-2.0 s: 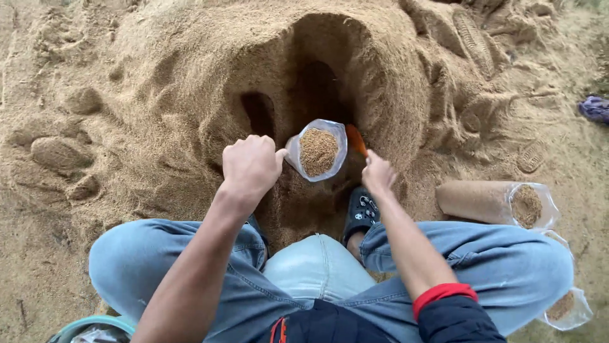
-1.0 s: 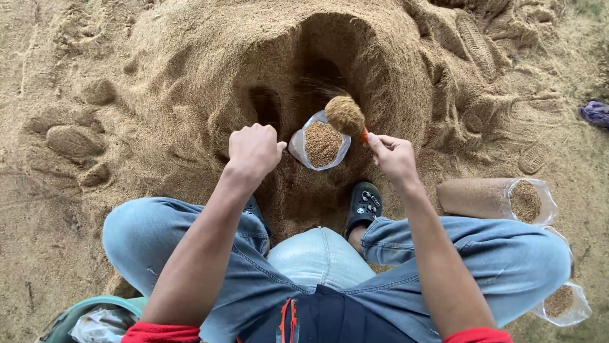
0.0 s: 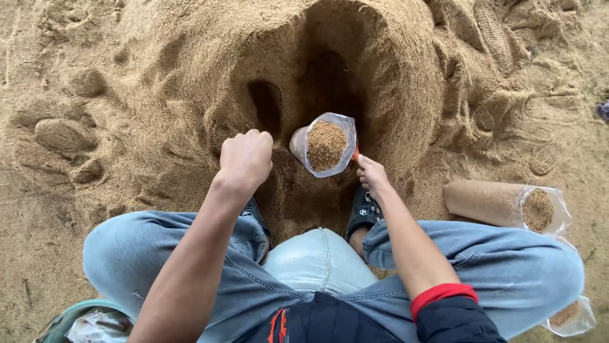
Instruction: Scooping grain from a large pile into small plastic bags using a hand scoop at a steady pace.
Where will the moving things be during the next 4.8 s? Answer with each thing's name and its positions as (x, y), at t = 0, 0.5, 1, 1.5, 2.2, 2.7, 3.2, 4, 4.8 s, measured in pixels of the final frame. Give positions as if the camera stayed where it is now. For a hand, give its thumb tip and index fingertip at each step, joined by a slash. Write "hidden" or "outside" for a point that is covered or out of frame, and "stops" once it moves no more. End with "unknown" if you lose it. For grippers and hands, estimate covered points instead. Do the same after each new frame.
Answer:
orange plastic scoop: (356, 154) (366, 117) (367, 118) (362, 112) (354, 103) (347, 124) (362, 123) (326, 114) (346, 114)
left hand: (257, 155)/(259, 155) (284, 152)/(269, 152) (287, 157)/(269, 152) (288, 157)/(273, 150) (293, 157)/(277, 148) (292, 161)/(276, 151) (295, 162)/(279, 150) (287, 160)/(273, 148) (287, 157)/(274, 144)
right hand: (360, 155)/(355, 155) (382, 130)/(372, 134) (369, 144)/(370, 131) (346, 149)/(339, 153) (371, 113)/(363, 122) (370, 142)/(367, 129) (367, 136)/(367, 129) (346, 129)/(346, 139) (381, 132)/(377, 119)

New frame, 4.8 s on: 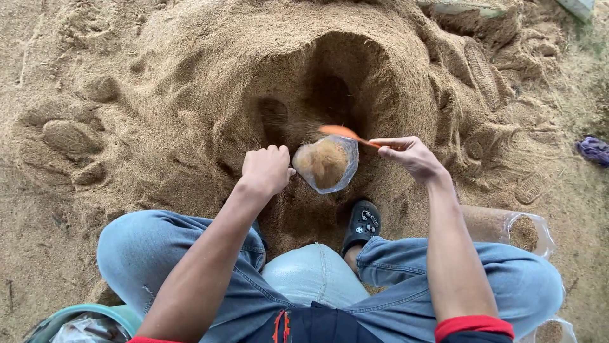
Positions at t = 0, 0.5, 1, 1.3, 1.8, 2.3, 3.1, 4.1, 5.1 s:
orange plastic scoop: (349, 135) (343, 133) (337, 132) (335, 131) (362, 130) (347, 135) (336, 114) (338, 113) (361, 173)
left hand: (292, 172)/(280, 159) (296, 175)/(282, 161) (293, 176)/(281, 163) (293, 176)/(280, 164) (295, 175)/(284, 161) (295, 175)/(283, 160) (294, 180)/(280, 167) (298, 179)/(285, 164) (306, 174)/(292, 160)
right hand: (381, 154)/(378, 141) (350, 165)/(350, 165) (347, 157)/(344, 160) (353, 144)/(350, 150) (391, 139)/(385, 146) (366, 150)/(362, 145) (343, 130)/(339, 125) (345, 133)/(342, 127) (368, 186)/(366, 182)

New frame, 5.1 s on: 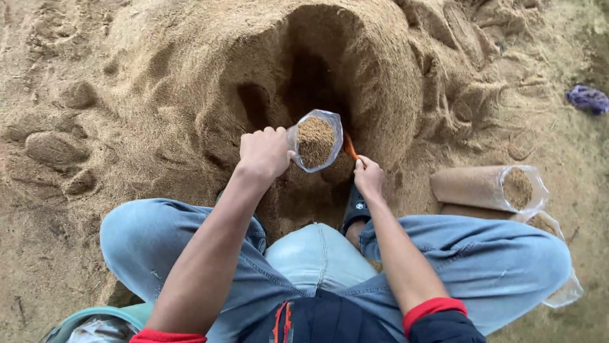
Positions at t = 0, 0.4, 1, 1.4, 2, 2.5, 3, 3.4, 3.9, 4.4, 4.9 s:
orange plastic scoop: (350, 149) (343, 172) (347, 151) (359, 130) (361, 110) (355, 170) (354, 140) (344, 125) (353, 148) (343, 167) (353, 123)
left hand: (293, 154)/(277, 142) (284, 158)/(266, 146) (258, 142)/(238, 135) (273, 146)/(258, 136) (265, 181)/(251, 170) (263, 188)/(250, 178) (251, 182)/(238, 174) (261, 173)/(249, 164) stops
right hand: (359, 161)/(357, 157) (347, 183)/(342, 181) (356, 163)/(348, 171) (370, 148)/(367, 155) (373, 137)/(370, 131) (358, 184)/(356, 178) (365, 151)/(358, 161) (362, 139)/(360, 142) (359, 171)/(355, 160) (351, 179)/(343, 180) (369, 136)/(363, 152)

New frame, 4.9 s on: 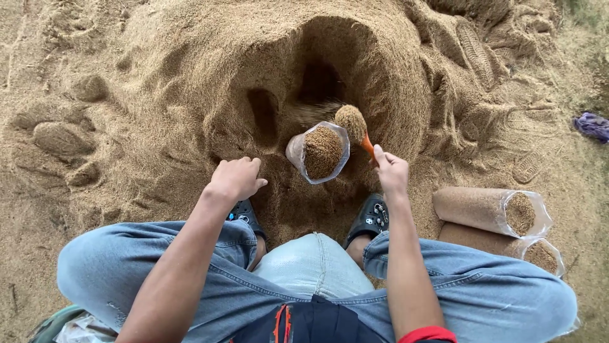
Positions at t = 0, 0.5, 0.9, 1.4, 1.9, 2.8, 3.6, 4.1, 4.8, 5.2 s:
orange plastic scoop: (361, 134) (376, 118) (351, 174) (355, 162) (359, 133) (358, 168) (365, 132) (373, 138) (348, 178) (368, 136)
left hand: (265, 181)/(254, 170) (265, 182)/(254, 170) (267, 183)/(256, 171) (265, 183)/(254, 170) (264, 182)/(254, 169) (262, 183)/(253, 177) (250, 183)/(248, 179) (260, 184)/(254, 173) (274, 176)/(261, 167) (313, 152)/(297, 162)
right hand: (376, 148)/(369, 164) (384, 154)/(379, 146) (362, 189)/(357, 185) (366, 172)/(360, 181) (378, 146)/(378, 152) (369, 186)/(365, 179) (386, 147)/(380, 157) (377, 164)/(375, 153) (360, 184)/(351, 191) (388, 149)/(379, 167)

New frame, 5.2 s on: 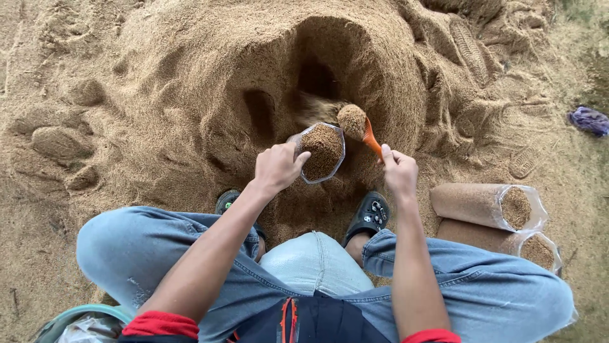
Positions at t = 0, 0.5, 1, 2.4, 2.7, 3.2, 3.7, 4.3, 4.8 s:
orange plastic scoop: (364, 133) (363, 109) (340, 94) (345, 105) (347, 99) (361, 95) (338, 170) (369, 112) (381, 91)
clear plastic bag of grain: (318, 152) (318, 140) (318, 131) (318, 142) (320, 141) (319, 138) (320, 140) (315, 133) (313, 129)
left hand: (310, 150)/(294, 161) (297, 136)/(292, 147) (295, 125)/(294, 137) (287, 138)/(284, 144) (292, 139)/(286, 146) (288, 132)/(282, 140) (287, 132)/(284, 141) (285, 119)/(282, 131) (281, 116)/(280, 128)
right hand: (384, 147)/(375, 165) (378, 144)/(365, 146) (345, 126)/(345, 133) (347, 137)/(345, 144) (348, 134)/(345, 142) (355, 125)/(353, 136) (342, 178)/(338, 180) (382, 129)/(377, 147) (383, 121)/(379, 118)

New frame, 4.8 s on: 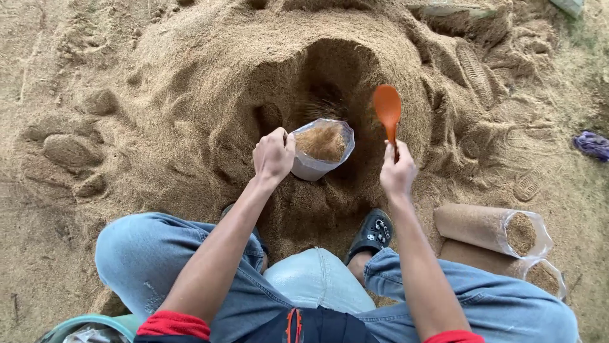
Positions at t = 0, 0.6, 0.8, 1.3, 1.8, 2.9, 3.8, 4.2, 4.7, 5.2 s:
orange plastic scoop: (389, 114) (341, 170) (344, 163) (369, 114) (372, 114) (362, 116) (351, 116) (332, 109) (350, 128) hidden
left hand: (290, 136)/(289, 147) (282, 135)/(280, 148) (285, 136)/(282, 148) (291, 133)/(289, 145) (294, 136)/(288, 148) (299, 135)/(293, 146) (301, 140)/(293, 152) stops
right hand: (390, 144)/(386, 141) (347, 176)/(345, 173) (349, 165)/(344, 167) (386, 130)/(376, 135) (381, 147)/(379, 133) (380, 127)/(372, 138) (363, 138)/(358, 125) (338, 132)/(333, 122) (355, 142)/(354, 134) (355, 146)/(353, 141)

